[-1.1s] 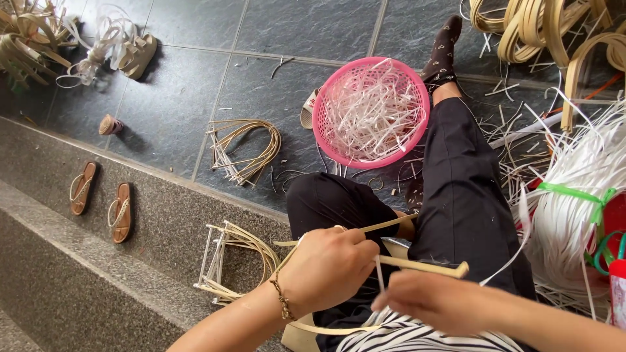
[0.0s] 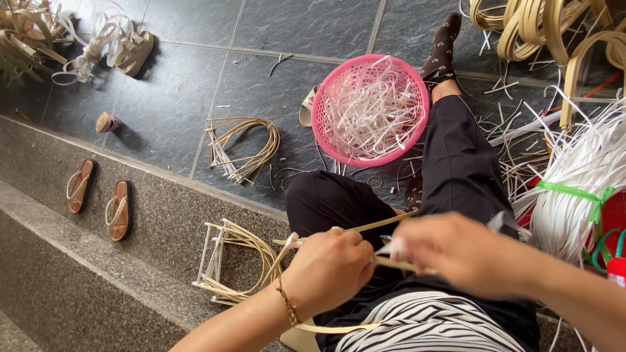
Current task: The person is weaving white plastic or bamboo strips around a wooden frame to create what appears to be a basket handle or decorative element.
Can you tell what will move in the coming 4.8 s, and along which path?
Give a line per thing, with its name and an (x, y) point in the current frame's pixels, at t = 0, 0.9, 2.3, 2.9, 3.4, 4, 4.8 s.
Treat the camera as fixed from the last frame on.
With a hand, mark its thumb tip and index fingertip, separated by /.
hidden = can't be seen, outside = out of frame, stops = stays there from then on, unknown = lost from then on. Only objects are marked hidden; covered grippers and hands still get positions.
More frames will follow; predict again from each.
bent bamboo frame with crossbar: (360, 256) (354, 251) (352, 259) (356, 259) (354, 259) (348, 254) (346, 253)
long white plastic strip: (395, 246) (387, 276) (438, 203) (385, 286) (391, 259) (392, 279) (400, 272)
left hand: (374, 269)/(359, 268) (371, 263)/(360, 262) (380, 277)/(364, 277) (377, 268)/(369, 267) (380, 278)/(375, 275) (377, 271)/(364, 269) (382, 274)/(368, 270)
right hand: (402, 258)/(401, 263) (408, 270)/(400, 275) (405, 271)/(417, 287) (393, 290)/(390, 300) (394, 263)/(396, 275) (406, 285)/(400, 291) (406, 275)/(404, 284)

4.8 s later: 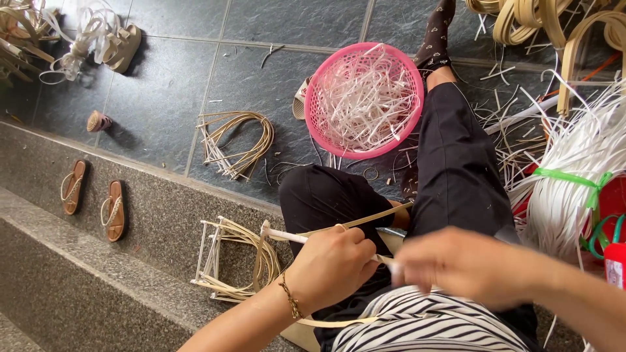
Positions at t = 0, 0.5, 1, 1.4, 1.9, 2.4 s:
long white plastic strip: (394, 268) (384, 283) (387, 284) (390, 286) (400, 282) (397, 241)
left hand: (376, 270)/(362, 267) (374, 260)/(365, 259) (380, 269)/(372, 265) (379, 265)/(380, 257) (392, 298)/(382, 289) (388, 275)/(374, 269)
right hand: (401, 271)/(399, 279) (403, 296)/(392, 299) (394, 296)/(389, 305) (400, 302)/(404, 310) (404, 273)/(416, 293) (403, 247)/(403, 255)

